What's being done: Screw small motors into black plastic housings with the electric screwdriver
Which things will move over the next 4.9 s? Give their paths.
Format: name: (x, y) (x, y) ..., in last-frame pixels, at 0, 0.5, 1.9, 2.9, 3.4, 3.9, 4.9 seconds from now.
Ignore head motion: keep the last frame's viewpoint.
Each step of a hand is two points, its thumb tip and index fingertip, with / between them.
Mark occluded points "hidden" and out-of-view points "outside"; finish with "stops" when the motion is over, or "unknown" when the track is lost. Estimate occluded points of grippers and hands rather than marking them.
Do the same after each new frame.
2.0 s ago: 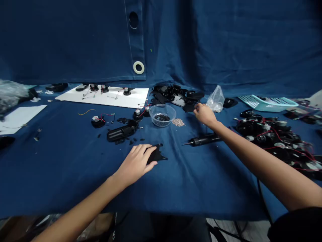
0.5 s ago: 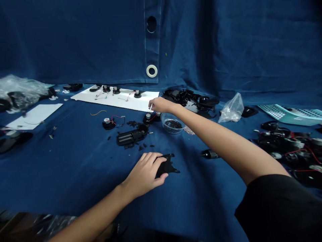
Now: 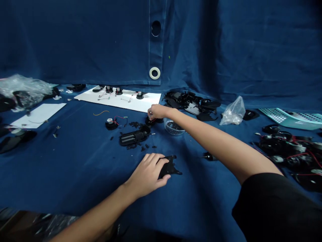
small wired motor on black mount: (150, 120) (146, 111) (144, 116) stops
small wired motor on black mount: (159, 119) (159, 119) (159, 119) (159, 117) (162, 103) (162, 109) (181, 151)
left hand: (167, 175)/(168, 162) (167, 175)/(169, 162) (168, 174)/(168, 162) (167, 173)/(168, 161) (168, 173)/(169, 162) (167, 173)/(169, 162) (172, 135)/(174, 141)
right hand: (151, 120)/(150, 117) (148, 112)/(146, 108) (142, 114)/(145, 113) (159, 116)/(163, 114) (165, 104)/(164, 101) (169, 112)/(164, 107) (187, 156)/(183, 149)

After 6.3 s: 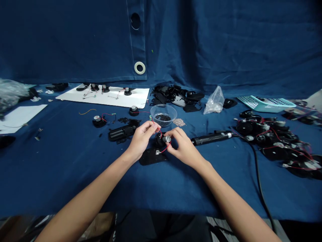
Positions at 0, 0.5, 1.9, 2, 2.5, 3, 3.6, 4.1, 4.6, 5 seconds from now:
small wired motor on black mount: (163, 140) (160, 99) (144, 111) stops
small wired motor on black mount: (99, 122) (99, 122) (98, 118) (96, 114) (112, 121) (108, 129) (134, 146) (121, 134) (93, 110) (94, 118)
left hand: (157, 125)/(159, 129) (150, 125)/(156, 128) (105, 119)/(105, 115) (103, 114)/(102, 109) (115, 128)/(114, 111) (115, 139)/(112, 115) (147, 158)/(137, 124) (132, 135)/(128, 116) (100, 111)/(95, 106) (100, 121)/(87, 111)
right hand: (169, 143)/(165, 138) (164, 100)/(164, 94) (150, 107)/(150, 108) (151, 109)/(150, 110) (131, 121)/(131, 107) (132, 119)/(128, 124) (170, 126)/(163, 130) (158, 126)/(151, 122) (170, 124)/(162, 123) (250, 142)/(239, 139)

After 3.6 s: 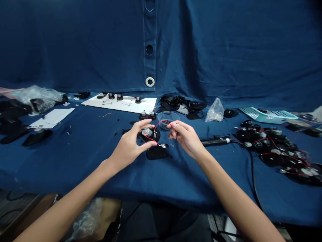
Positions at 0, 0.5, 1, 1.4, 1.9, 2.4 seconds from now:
small wired motor on black mount: (148, 134) (140, 126) (112, 113) (112, 120) stops
left hand: (156, 144)/(151, 121) (146, 129)/(145, 115) (117, 115)/(113, 110) (116, 123)/(107, 114) (119, 134)/(117, 128) (119, 134)/(118, 130)
right hand: (173, 123)/(168, 127) (164, 124)/(159, 122) (174, 123)/(168, 124) (238, 142)/(231, 141) (246, 135)/(250, 135) (247, 129)/(253, 131)

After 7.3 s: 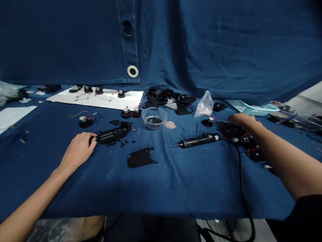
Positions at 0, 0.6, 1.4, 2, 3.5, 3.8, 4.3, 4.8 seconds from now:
small wired motor on black mount: (208, 122) (208, 122) (207, 123) (177, 163) (169, 167) stops
left hand: (96, 139)/(97, 136) (96, 139)/(96, 136) (97, 139)/(97, 137) (142, 164)/(142, 151) (145, 174)/(149, 161) (145, 169)/(146, 157) (145, 164)/(146, 152) (148, 169)/(149, 157)

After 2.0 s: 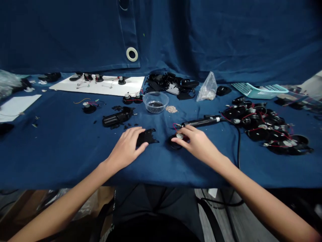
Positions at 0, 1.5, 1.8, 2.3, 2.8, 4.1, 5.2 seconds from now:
flat black plastic housing plate: (144, 137) (144, 145) (143, 142) (142, 138) (146, 142) (158, 146) (159, 147)
small wired motor on black mount: (177, 140) (170, 144) stops
left hand: (144, 142)/(144, 131) (148, 150)/(151, 140) (148, 147)/(148, 137) (148, 142)/(148, 132) (150, 147)/(151, 137) (162, 157)/(164, 146) (163, 156)/(166, 146)
right hand: (174, 139)/(177, 137) (169, 154)/(168, 137) (179, 152)/(178, 138) (170, 153)/(172, 136) (178, 145)/(177, 139) (171, 147)/(170, 140) (171, 147)/(170, 140)

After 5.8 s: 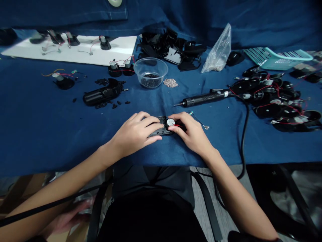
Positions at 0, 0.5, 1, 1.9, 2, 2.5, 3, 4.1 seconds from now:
right hand: (170, 128)/(169, 120) (170, 128)/(169, 120) (170, 128)/(169, 120) (169, 128)/(169, 120) (170, 128)/(169, 120) (170, 128)/(169, 120) (170, 128)/(169, 120) (167, 142)/(164, 119)

